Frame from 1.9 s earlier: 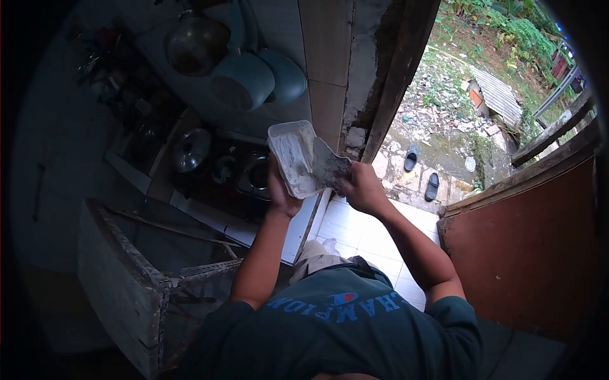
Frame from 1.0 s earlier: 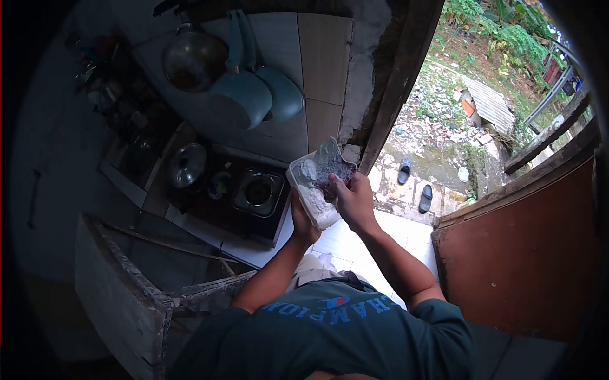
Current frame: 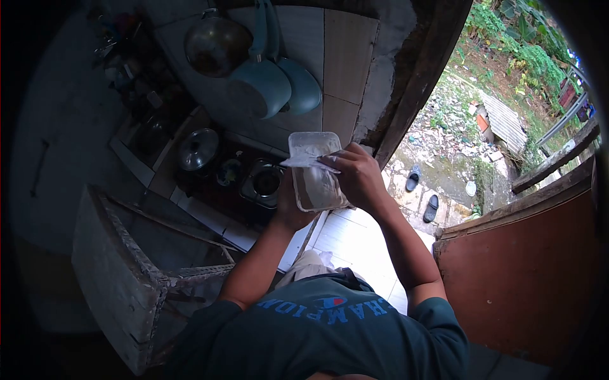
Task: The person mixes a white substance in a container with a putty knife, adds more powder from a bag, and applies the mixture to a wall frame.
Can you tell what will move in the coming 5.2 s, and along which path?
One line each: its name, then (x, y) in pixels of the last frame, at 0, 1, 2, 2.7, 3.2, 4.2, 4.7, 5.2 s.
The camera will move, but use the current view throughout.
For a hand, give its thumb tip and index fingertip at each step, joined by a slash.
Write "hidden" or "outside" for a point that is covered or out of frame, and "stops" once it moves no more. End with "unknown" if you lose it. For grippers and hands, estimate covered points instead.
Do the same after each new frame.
clear rectangular plastic container: (317, 173) (312, 167) (303, 155) (319, 177) (312, 175) (326, 184) (314, 174) (306, 170)
wide putty knife: (310, 163) (325, 163) (337, 188) (340, 163) (323, 182) (328, 189) (327, 188) (328, 174)
left hand: (306, 178)/(322, 160) (285, 159)/(315, 152) (275, 161)/(296, 143) (297, 175)/(318, 159) (301, 183)/(315, 161) (306, 179)/(328, 168) (289, 172)/(318, 163) (281, 166)/(308, 157)
right hand: (337, 172)/(325, 161) (345, 170)/(337, 164) (334, 197)/(331, 198) (337, 172)/(333, 175) (344, 193)/(334, 182) (352, 185)/(338, 180) (348, 196)/(333, 185) (343, 185)/(339, 173)

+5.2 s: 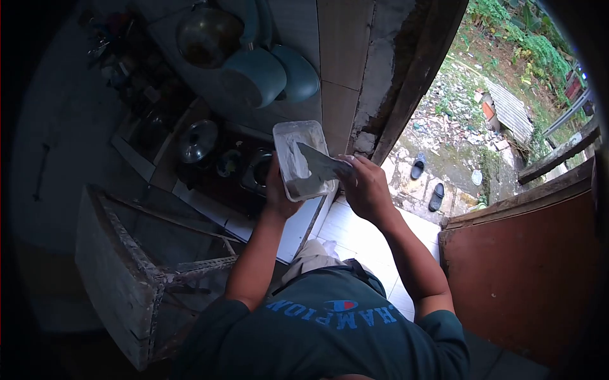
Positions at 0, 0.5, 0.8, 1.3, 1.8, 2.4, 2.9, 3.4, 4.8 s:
clear rectangular plastic container: (302, 161) (309, 153) (308, 149) (321, 150) (332, 149) (337, 158) (339, 148) (364, 100) (364, 84)
wide putty knife: (324, 164) (325, 147) (332, 150) (344, 164) (344, 166) (345, 167) (365, 144) (372, 103) (378, 85)
left hand: (274, 157)/(303, 147) (281, 144)/(309, 136) (280, 138)/(308, 131) (300, 132)/(328, 135) (313, 132)/(340, 136) (325, 139)/(351, 147) (339, 156)/(349, 135) (348, 114)/(369, 87) (341, 66)/(374, 66)
right hand: (340, 176)/(335, 163) (338, 152)/(340, 147) (338, 151)/(344, 147) (346, 165)/(345, 167) (346, 167)/(343, 168) (347, 164)/(343, 163) (374, 148)/(369, 149) (393, 112)/(393, 94) (382, 80)/(378, 80)

